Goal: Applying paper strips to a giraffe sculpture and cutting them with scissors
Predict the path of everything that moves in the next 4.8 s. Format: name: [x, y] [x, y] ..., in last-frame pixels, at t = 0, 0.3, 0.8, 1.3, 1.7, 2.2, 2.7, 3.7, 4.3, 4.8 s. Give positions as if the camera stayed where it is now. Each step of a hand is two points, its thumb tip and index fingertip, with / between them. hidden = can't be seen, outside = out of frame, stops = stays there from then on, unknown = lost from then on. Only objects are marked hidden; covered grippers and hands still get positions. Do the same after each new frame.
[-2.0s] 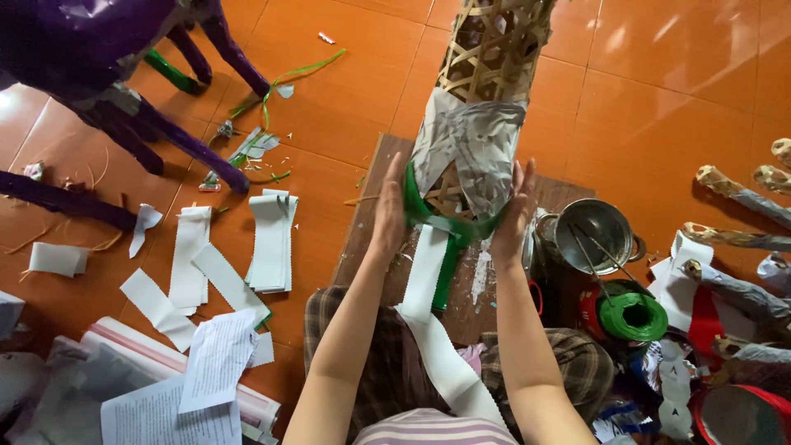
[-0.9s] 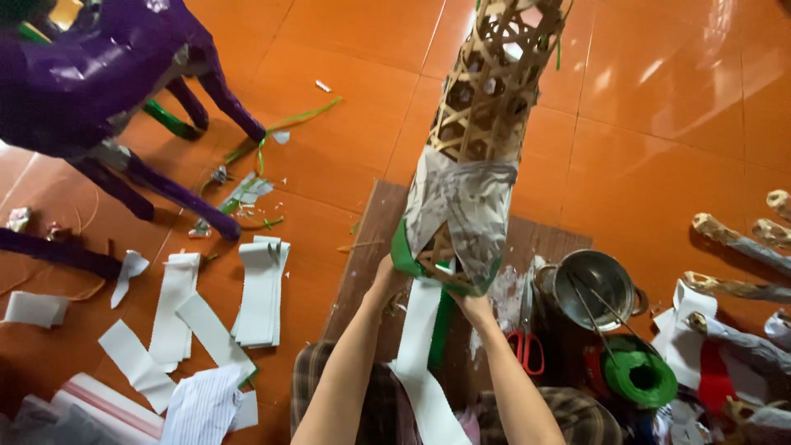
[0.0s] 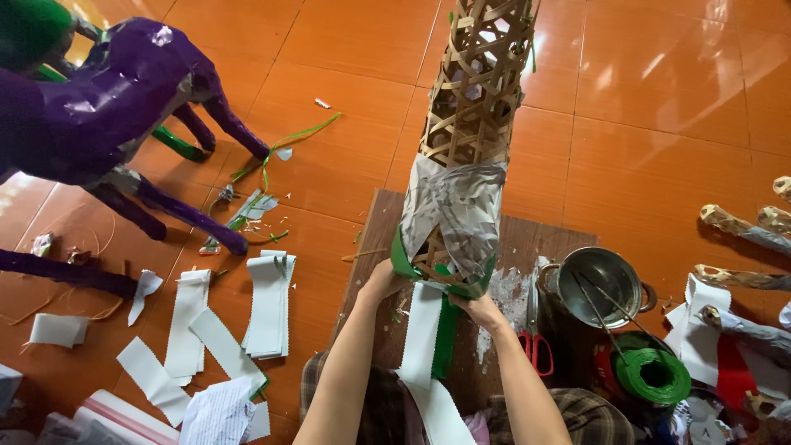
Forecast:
green paper strip with white back: [421, 329] [421, 329] [421, 329] [405, 319] [423, 321] [425, 321] [416, 332] [404, 316] [408, 316] [411, 314]
thin wooden glue stick: [597, 315] [597, 315] [597, 315] [597, 315] [597, 315] [598, 298] [572, 309] [471, 363] [433, 298] [444, 300]
left hand: [410, 275]/[409, 269] [400, 251]/[407, 260] [393, 310]/[378, 292] [399, 314]/[401, 316] [423, 329]/[421, 309] [420, 320]/[416, 309] [414, 325]/[413, 318] [411, 302]/[417, 301] [425, 336]/[428, 334] [430, 337]/[431, 333]
right hand: [446, 297]/[444, 286] [450, 291]/[446, 278] [451, 316]/[462, 310] [417, 341]/[418, 334] [419, 350]/[423, 335] [597, 310]/[610, 298] [573, 327]/[577, 327] [508, 362]/[495, 345] [465, 330]/[452, 308] [465, 327]/[456, 304]

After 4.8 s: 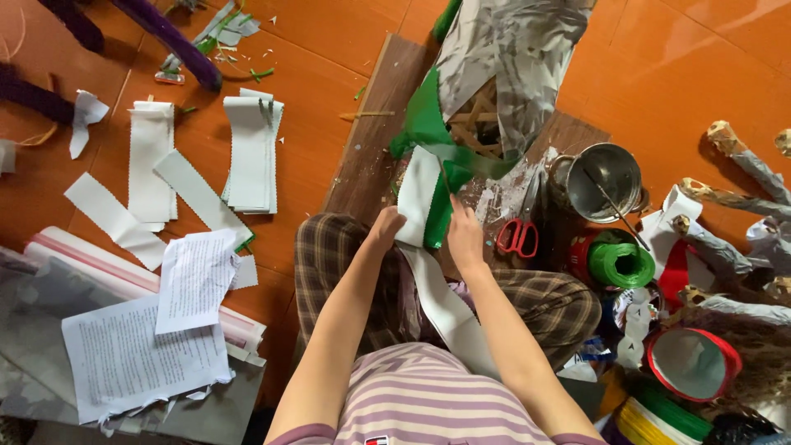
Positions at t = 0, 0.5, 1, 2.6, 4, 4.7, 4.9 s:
green paper strip with white back: [417, 195] [416, 198] [417, 193] [426, 178] [470, 185] [502, 128] [498, 124]
thin wooden glue stick: [447, 185] [427, 177] [447, 175] [602, 183] [601, 199] stops
left hand: [409, 222]/[410, 219] [411, 223]/[413, 217] [406, 219]/[405, 214] [406, 166]/[414, 150] [418, 179]/[418, 173] [448, 62]/[457, 69] [457, 58]/[465, 71]
right hand: [453, 216]/[449, 192] [442, 214]/[434, 194] [450, 199]/[444, 177] [601, 190]/[607, 180] [510, 202]/[511, 192] [562, 126]/[562, 127] [562, 119]/[552, 119]

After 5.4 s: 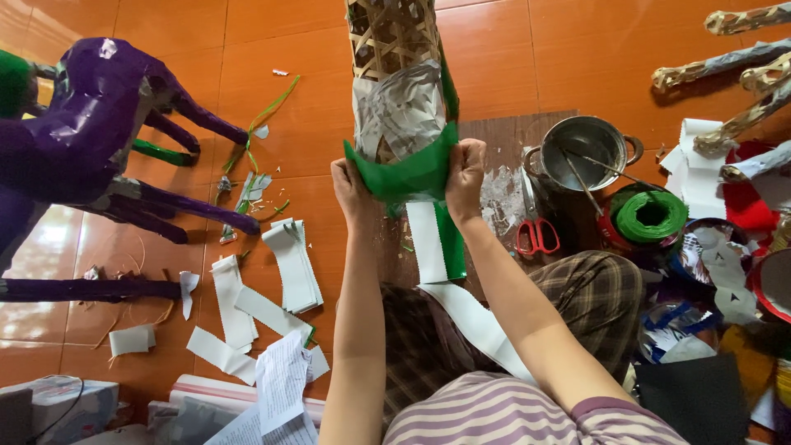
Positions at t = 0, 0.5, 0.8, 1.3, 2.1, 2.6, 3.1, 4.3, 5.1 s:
green paper strip with white back: [403, 177] [404, 175] [396, 167] [396, 168] [396, 172] [389, 168] [398, 169] stops
left hand: [345, 158]/[357, 169] [349, 162]/[343, 146] [363, 170]/[354, 136] [344, 152]/[349, 127] [340, 125]/[358, 133] [335, 123]/[345, 130] [393, 203]/[380, 180] [402, 207]/[382, 188] [420, 258]/[427, 253]
right hand: [455, 145]/[449, 158] [455, 146]/[464, 119] [426, 165]/[440, 121] [417, 166]/[438, 117] [434, 108]/[430, 90] [439, 116]/[450, 99] [445, 215]/[445, 173] [444, 209]/[445, 189] [426, 278]/[426, 273]

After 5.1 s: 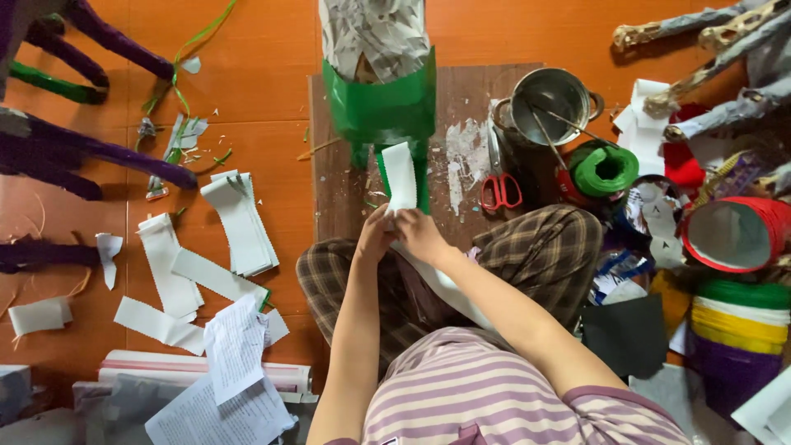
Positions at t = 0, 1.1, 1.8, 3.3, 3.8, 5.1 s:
green paper strip with white back: [400, 180] [391, 183] [399, 188] [397, 230] [394, 210] [414, 194]
thin wooden glue stick: [549, 140] [544, 119] [565, 146] [565, 146] [550, 144] [524, 195]
left hand: [388, 207]/[394, 203] [387, 212]/[386, 203] [396, 213]/[393, 204] [380, 183]/[349, 163] [397, 231]/[365, 224] [418, 215]/[410, 208]
right hand: [396, 228]/[395, 222] [536, 143]/[538, 126] [418, 168]/[422, 153] [406, 178]/[424, 151] [531, 165]/[541, 154] [532, 217]/[524, 204]

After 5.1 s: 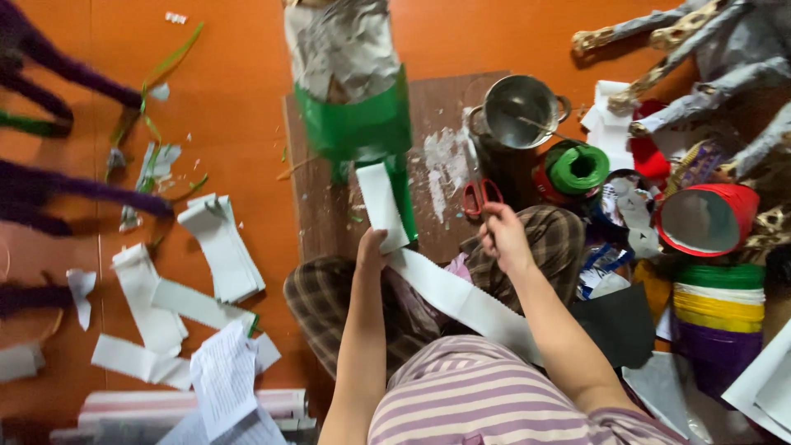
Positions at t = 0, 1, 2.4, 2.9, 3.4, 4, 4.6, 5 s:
green paper strip with white back: [381, 206] [384, 230] [372, 220] [371, 232] [386, 243] [370, 213] [323, 130] [320, 132]
thin wooden glue stick: [480, 198] hidden hidden [508, 123] [494, 155] stops
left hand: [387, 226]/[380, 221] [377, 226]/[375, 226] [373, 240]/[379, 233] [360, 229]/[352, 223] [380, 255]/[370, 234] [304, 242]/[299, 235] [206, 135]/[232, 156] [210, 128]/[234, 153]
right hand: [492, 218]/[484, 207] [446, 264]/[433, 248] [428, 234]/[414, 212] [506, 165]/[491, 128] [400, 250]/[399, 246] [436, 216]/[420, 204] [392, 107]/[382, 122] [382, 107]/[377, 128]

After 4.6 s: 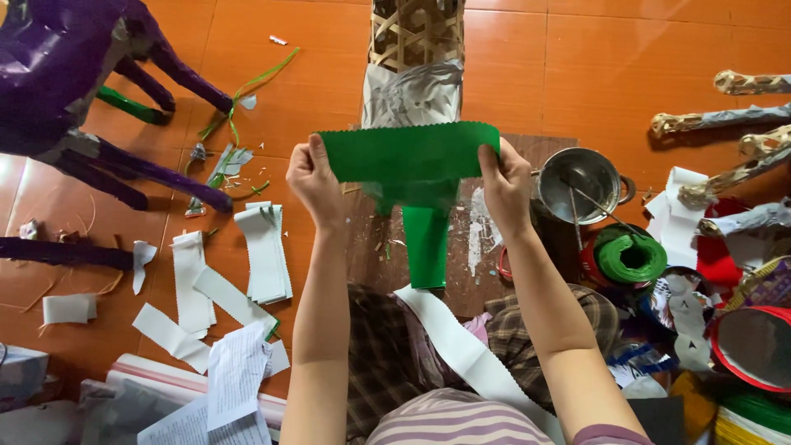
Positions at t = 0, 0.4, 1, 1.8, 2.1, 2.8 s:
green paper strip with white back: [408, 151] [405, 154] [407, 142] [403, 125] [399, 129] [400, 110]
left hand: [314, 137]/[328, 159] [318, 132]/[330, 156] [349, 117]/[347, 137] [338, 124]/[345, 99] [348, 130]/[355, 107] [370, 209]/[370, 210]
right hand: [479, 142]/[466, 154] [469, 140]/[460, 158] [448, 133]/[445, 147] [446, 126]/[459, 89] [426, 129]/[441, 98] [437, 229]/[440, 219]

